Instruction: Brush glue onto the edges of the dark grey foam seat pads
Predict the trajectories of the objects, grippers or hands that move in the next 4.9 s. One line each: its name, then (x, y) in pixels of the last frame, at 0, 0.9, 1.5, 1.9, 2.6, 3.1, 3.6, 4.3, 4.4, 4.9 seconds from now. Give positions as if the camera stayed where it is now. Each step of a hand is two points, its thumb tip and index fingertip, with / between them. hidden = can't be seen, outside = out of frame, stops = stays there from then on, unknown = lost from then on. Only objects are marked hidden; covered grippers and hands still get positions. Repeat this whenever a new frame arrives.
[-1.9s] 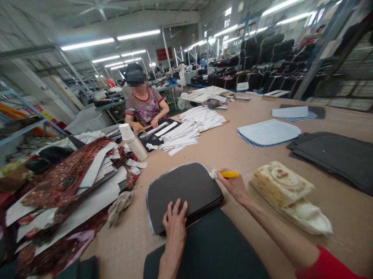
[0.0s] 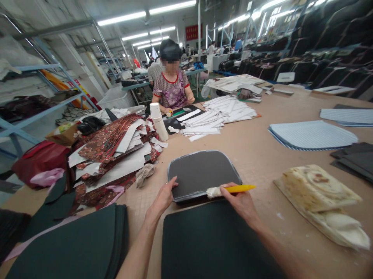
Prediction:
yellow-handled glue brush: (230, 190) (179, 172) (183, 146) (199, 143) (238, 139) (258, 150) outside outside outside (297, 268)
dark grey foam seat pad: (204, 174) (204, 174) (204, 174) (204, 174) (202, 174) (202, 164) (280, 181) (230, 269) (226, 268) (221, 267)
left hand: (169, 194)/(177, 178) (205, 196)/(206, 187) (206, 193)/(207, 188) (205, 195)/(207, 188) (197, 193)/(205, 184) (189, 173)/(194, 171) unknown
right hand: (221, 187)/(221, 189) (175, 175)/(174, 177) (176, 148)/(179, 151) (194, 145)/(196, 148) (232, 138)/(231, 138) (243, 166)/(242, 148) (318, 196)/(324, 191) outside/(302, 274) outside/(292, 261) (277, 274)/(275, 239)

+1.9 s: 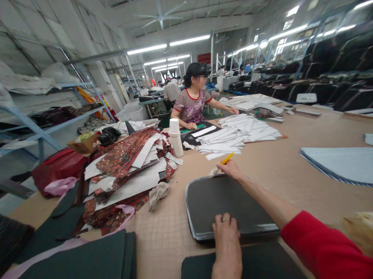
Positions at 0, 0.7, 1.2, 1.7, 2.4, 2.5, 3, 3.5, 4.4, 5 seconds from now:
yellow-handled glue brush: (223, 163) (275, 163) (314, 182) outside hidden outside outside outside outside outside
dark grey foam seat pad: (231, 204) (231, 204) (240, 194) outside outside outside outside outside outside outside
left hand: (236, 234)/(237, 223) (228, 230)/(234, 217) (228, 207)/(235, 205) unknown
right hand: (217, 165)/(220, 169) (267, 161)/(263, 161) (294, 202)/(289, 178) outside unknown

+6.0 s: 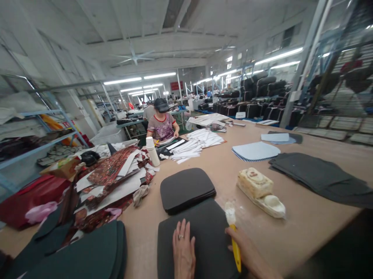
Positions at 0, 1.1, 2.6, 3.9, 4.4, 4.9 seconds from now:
yellow-handled glue brush: (234, 235) (210, 244) (199, 234) (241, 227) (244, 231) (247, 239)
left hand: (187, 239)/(188, 225) (191, 252)/(195, 233) (173, 239)/(166, 228) (209, 203)/(209, 205) (212, 199)/(208, 205) (210, 200)/(201, 198)
right hand: (228, 248)/(224, 234) (205, 250)/(203, 250) (197, 237)/(194, 238) (232, 231)/(230, 226) (232, 238)/(230, 229) (233, 248)/(232, 241)

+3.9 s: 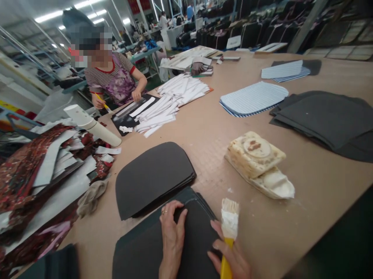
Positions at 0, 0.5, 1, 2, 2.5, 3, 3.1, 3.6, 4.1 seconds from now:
yellow-handled glue brush: (228, 244) (231, 238) (234, 239) (199, 226) (195, 232) (189, 240) (173, 263) outside outside
dark green fabric panel: (44, 267) (44, 267) (44, 267) (44, 267) (44, 267) outside outside outside (161, 258)
left hand: (182, 208)/(182, 208) (184, 203)/(181, 206) (183, 201)/(172, 196) (159, 256)/(148, 236) outside outside outside outside outside
right hand: (214, 251)/(211, 247) (215, 251)/(212, 243) (215, 254)/(214, 250) (190, 238)/(191, 232) unknown

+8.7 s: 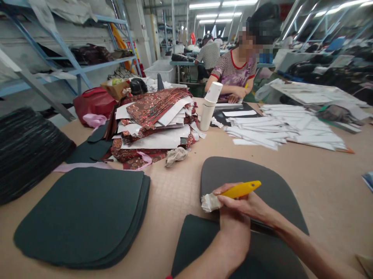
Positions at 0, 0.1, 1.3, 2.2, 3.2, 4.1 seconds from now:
yellow-handled glue brush: (230, 195) (225, 188) (225, 144) (323, 164) (331, 188) hidden
right hand: (218, 197)/(214, 195) (217, 190)/(214, 189) (220, 146)/(218, 145) (307, 160)/(301, 161) (319, 182)/(310, 182) unknown

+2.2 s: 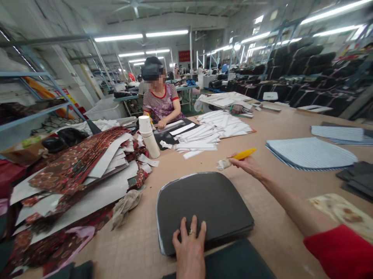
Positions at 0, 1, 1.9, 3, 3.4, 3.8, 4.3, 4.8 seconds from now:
yellow-handled glue brush: (236, 158) (248, 175) hidden (174, 176) (228, 166) (182, 258) (195, 251) (303, 213)
left hand: (191, 245)/(205, 224) (189, 241)/(203, 223) (198, 248)/(207, 227) (205, 247)/(206, 229) (174, 232)/(182, 212) (162, 235)/(170, 210) (161, 239)/(171, 211) (177, 238)/(182, 211)
right hand: (226, 160)/(226, 161) (240, 174)/(237, 176) unknown

